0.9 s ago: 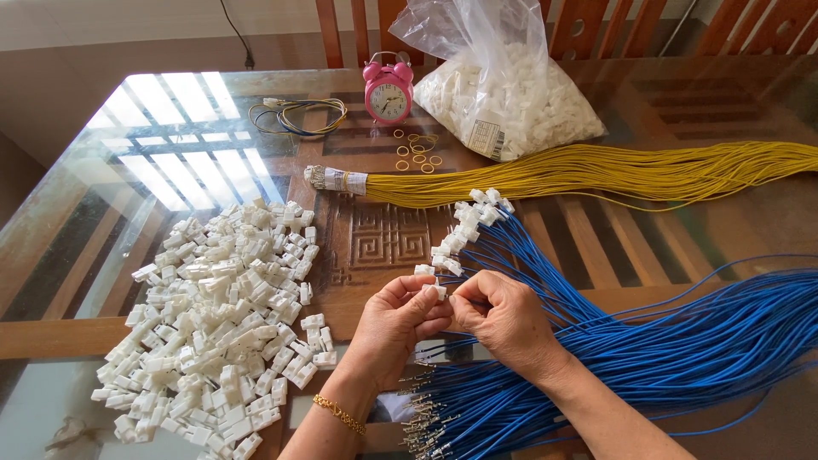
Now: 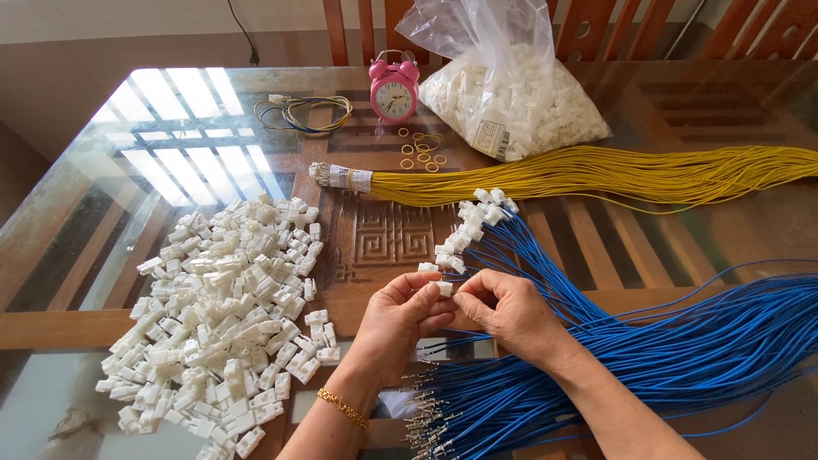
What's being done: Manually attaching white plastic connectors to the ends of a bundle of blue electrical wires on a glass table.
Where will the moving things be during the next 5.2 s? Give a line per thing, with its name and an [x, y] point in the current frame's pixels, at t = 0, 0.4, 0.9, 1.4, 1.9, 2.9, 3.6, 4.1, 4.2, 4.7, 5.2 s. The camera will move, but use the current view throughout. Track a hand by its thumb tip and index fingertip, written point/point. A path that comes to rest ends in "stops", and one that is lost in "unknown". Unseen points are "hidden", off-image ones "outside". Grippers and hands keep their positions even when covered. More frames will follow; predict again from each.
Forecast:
white plastic connector: [444, 289] [442, 286] [434, 256] stops
white plastic connector: hidden hidden hidden hidden [348, 337] [425, 259] [441, 269] stops
blue wire with metal terminal: hidden hidden [444, 343] [457, 333] [444, 323] [481, 253] [474, 275] stops
left hand: [436, 286]/[437, 278] [440, 284]/[441, 273] [406, 271]/[408, 250] [327, 328]/[330, 310] [340, 343]/[343, 334] [431, 266]/[430, 250] [434, 268]/[434, 253] [428, 266]/[432, 257] [433, 266]/[436, 257] [435, 268]/[437, 258] [441, 273]/[441, 265]
right hand: [456, 297]/[458, 305] [454, 291]/[454, 287] [452, 342]/[460, 339] [455, 312]/[462, 312] [447, 335]/[460, 334] [475, 264]/[466, 260] [461, 285]/[463, 288] stops

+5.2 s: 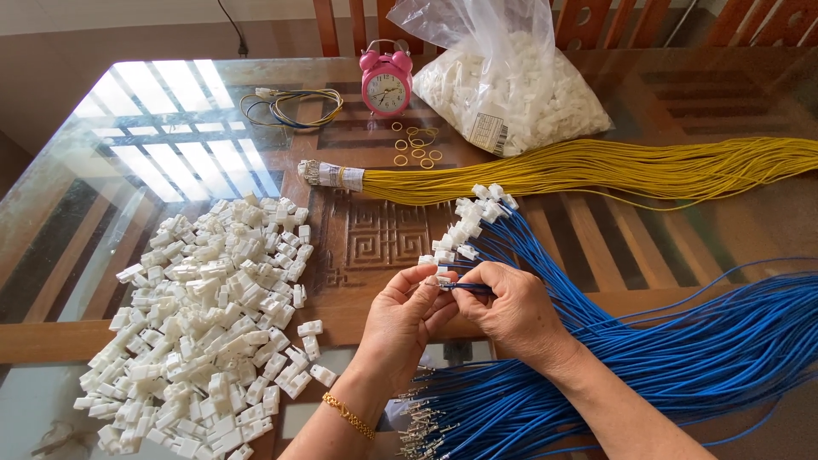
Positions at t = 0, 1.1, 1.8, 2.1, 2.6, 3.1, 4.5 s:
white plastic connector: hidden hidden hidden hidden [428, 267] [442, 257] [434, 263]
blue wire with metal terminal: [470, 287] [469, 284] [449, 297] hidden hidden hidden hidden
blue wire with metal terminal: hidden hidden [460, 287] [454, 293] [476, 279] [478, 270] [473, 270]
left hand: [437, 279]/[436, 270] [434, 278]/[434, 267] [319, 332]/[314, 308] [310, 317]/[305, 323] [421, 267]/[422, 254] [432, 259]/[435, 258] [425, 266]/[434, 248]
right hand: [456, 294]/[461, 294] [460, 289]/[462, 292] [443, 286]/[439, 280] [440, 299]/[436, 294] [452, 281]/[454, 269] [462, 276]/[456, 267] [472, 274]/[471, 279]

